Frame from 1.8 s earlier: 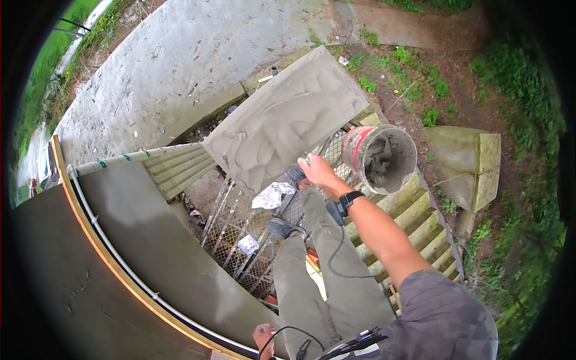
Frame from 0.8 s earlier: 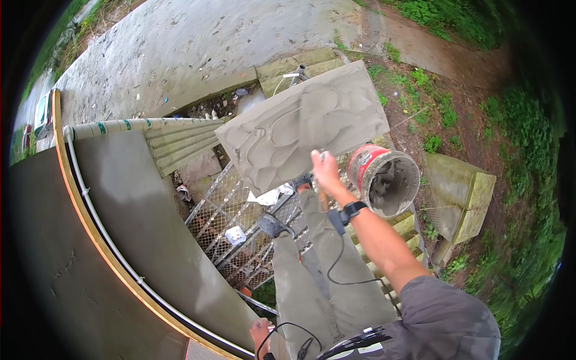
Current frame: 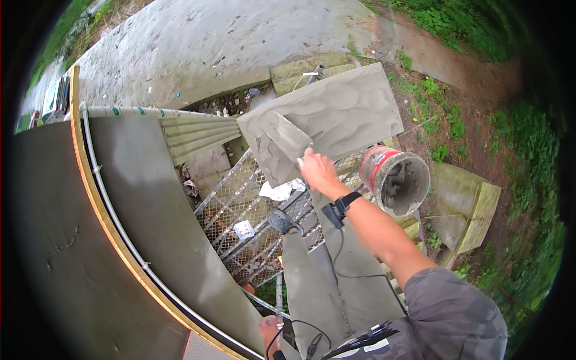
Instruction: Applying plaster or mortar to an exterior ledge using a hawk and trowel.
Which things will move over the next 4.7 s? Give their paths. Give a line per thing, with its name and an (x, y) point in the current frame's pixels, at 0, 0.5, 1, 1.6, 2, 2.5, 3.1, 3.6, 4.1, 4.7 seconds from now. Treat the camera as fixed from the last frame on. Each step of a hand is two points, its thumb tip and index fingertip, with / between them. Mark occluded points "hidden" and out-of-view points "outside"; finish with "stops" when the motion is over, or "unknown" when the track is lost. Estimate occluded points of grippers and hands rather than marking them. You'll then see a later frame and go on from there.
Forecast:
steel trowel with wooden handle: (299, 149) (373, 129) (364, 137) (368, 152) (396, 156) (346, 178) (370, 173) (306, 176) (383, 165) (376, 225)
left hand: (274, 317)/(275, 318) (264, 311)/(265, 311) (258, 292)/(259, 295) (257, 284)/(257, 286) (243, 293)/(244, 296) (236, 301)/(237, 302) (225, 305)/(225, 306) (226, 305)/(225, 306) (226, 299)/(225, 299) (225, 287)/(223, 288)
right hand: (300, 161)/(311, 159) (373, 137)/(380, 141) (370, 150)/(378, 150) (373, 157)/(377, 161) (393, 165)/(398, 169) (348, 187)/(351, 191) (370, 179)/(373, 182) (299, 195)/(308, 200) (369, 171)/(372, 180) (372, 232)/(371, 238)

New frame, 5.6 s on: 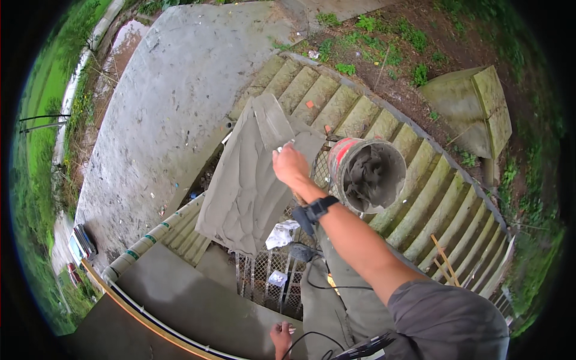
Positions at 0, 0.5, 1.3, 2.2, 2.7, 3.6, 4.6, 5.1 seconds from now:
large rectangular grey tile with mortar on its back: (254, 174) (254, 174) (254, 174) (254, 174) (254, 174) (254, 174) (261, 189) (280, 217)
steel trowel with wooden handle: (280, 135) (353, 148) (318, 205) (257, 231) (243, 269) (387, 214) (363, 232) (363, 232)
left hand: (285, 322)/(288, 324) (290, 325)/(294, 327) (300, 323)/(304, 324) (326, 322)/(330, 321) (332, 328)/(335, 326) (295, 327)/(297, 325) (218, 242)/(225, 234) (222, 258)/(233, 255)
right hand: (277, 154)/(287, 154) (350, 158)/(359, 164) (330, 215)/(335, 222) (280, 223)/(291, 213) (274, 252)/(278, 240) (395, 213)/(405, 207) (306, 111)/(314, 107) (337, 144)/(349, 137)

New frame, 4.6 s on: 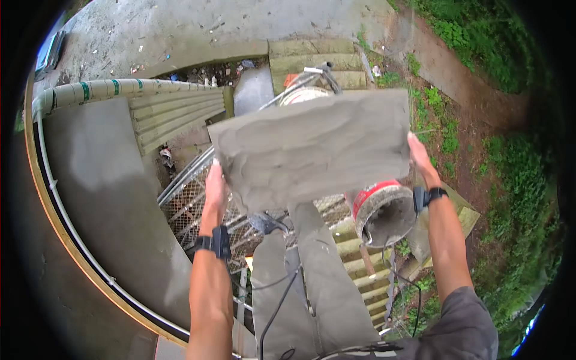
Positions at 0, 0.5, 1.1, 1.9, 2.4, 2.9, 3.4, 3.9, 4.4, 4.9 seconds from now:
large rectangular grey tile with mortar on its back: (312, 148) (320, 195) (325, 187) (319, 168) (322, 162) (280, 214) (126, 297) (107, 295) (102, 289) (102, 283)
left hand: (216, 161)/(225, 156) (213, 187)/(224, 191) (203, 232)/(203, 209) (177, 196)/(197, 180) (217, 146)/(237, 139) (181, 252)/(183, 243) (179, 323)/(169, 310) (167, 328)/(157, 311) (164, 324)/(153, 307) (164, 317)/(152, 301)
right hand: (408, 136)/(407, 134) (414, 185)/(414, 184) (431, 177)/(425, 193) (469, 183)/(453, 169) (474, 177)/(458, 164) (491, 120)/(468, 107) unknown

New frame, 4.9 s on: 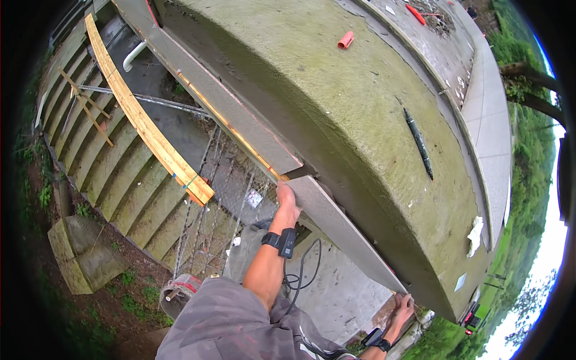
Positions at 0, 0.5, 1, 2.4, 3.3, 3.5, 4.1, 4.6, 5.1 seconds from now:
large rectangular grey tile with mortar on its back: (345, 231) (348, 231) (351, 233) (352, 232) (355, 242) (358, 247) hidden hidden (354, 231)
left hand: (279, 181)/(294, 181) (284, 181)/(292, 184) (284, 178)/(295, 180) (284, 170)/(298, 164) (281, 159)/(291, 151) (288, 157)/(291, 150) (276, 178)/(272, 168) (289, 162)/(281, 148) (292, 176)/(282, 165)
right hand: (409, 294)/(405, 293) (412, 294)/(407, 292) (418, 296)/(413, 294) (415, 295)/(411, 293) (406, 293)/(404, 294) (404, 293)/(404, 292) (395, 290)/(395, 292) (395, 288)/(394, 285) (405, 285)/(396, 285)

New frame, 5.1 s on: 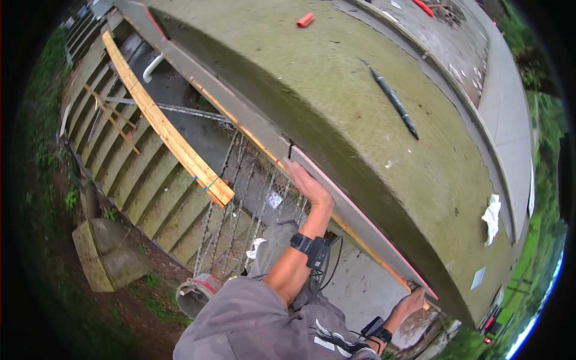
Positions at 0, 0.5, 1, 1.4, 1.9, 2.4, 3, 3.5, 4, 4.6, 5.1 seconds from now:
large rectangular grey tile with mortar on its back: (362, 223) (364, 219) (359, 227) (354, 232) (367, 213) (350, 197) hidden hidden (359, 222) (365, 221) (363, 220)
right hand: (422, 287)/(412, 287) (425, 289)/(418, 289) (418, 290)/(411, 287) (402, 280)/(403, 280) (398, 259)/(405, 268) (394, 251)/(412, 256) (404, 277)/(405, 277) (387, 290)/(397, 289) (412, 280)/(409, 279) (417, 278)/(411, 282) (417, 278)/(412, 281)

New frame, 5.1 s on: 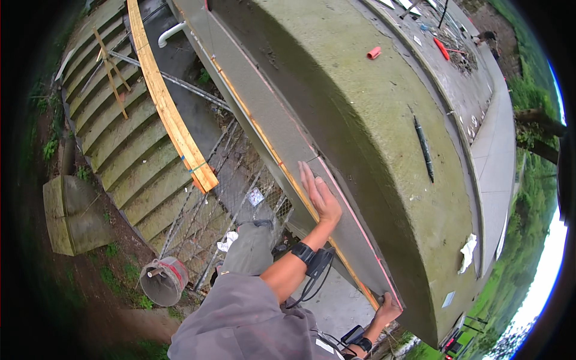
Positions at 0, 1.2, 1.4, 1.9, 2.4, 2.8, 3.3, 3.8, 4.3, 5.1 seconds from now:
large rectangular grey tile with mortar on its back: (354, 234) (343, 230) (341, 229) (339, 206) (343, 201) (340, 202) (341, 235) (353, 236) (348, 232) (347, 241)
left hand: (319, 178)/(304, 162) (296, 150)/(289, 142) (286, 146)/(280, 142) (270, 130)/(269, 125) (291, 125)/(292, 117) (290, 131)/(293, 121) (300, 173)/(305, 166) (318, 189)/(306, 184) (315, 189)/(304, 186) (312, 172)/(296, 156)
right hand: (389, 294)/(384, 296) (380, 288)/(380, 287) (378, 281)/(375, 283) (357, 266)/(347, 268) (355, 256)/(343, 256) (354, 253)/(342, 253) (362, 278)/(361, 276) (387, 287)/(378, 281) (387, 288)/(380, 283) (374, 282)/(370, 279)

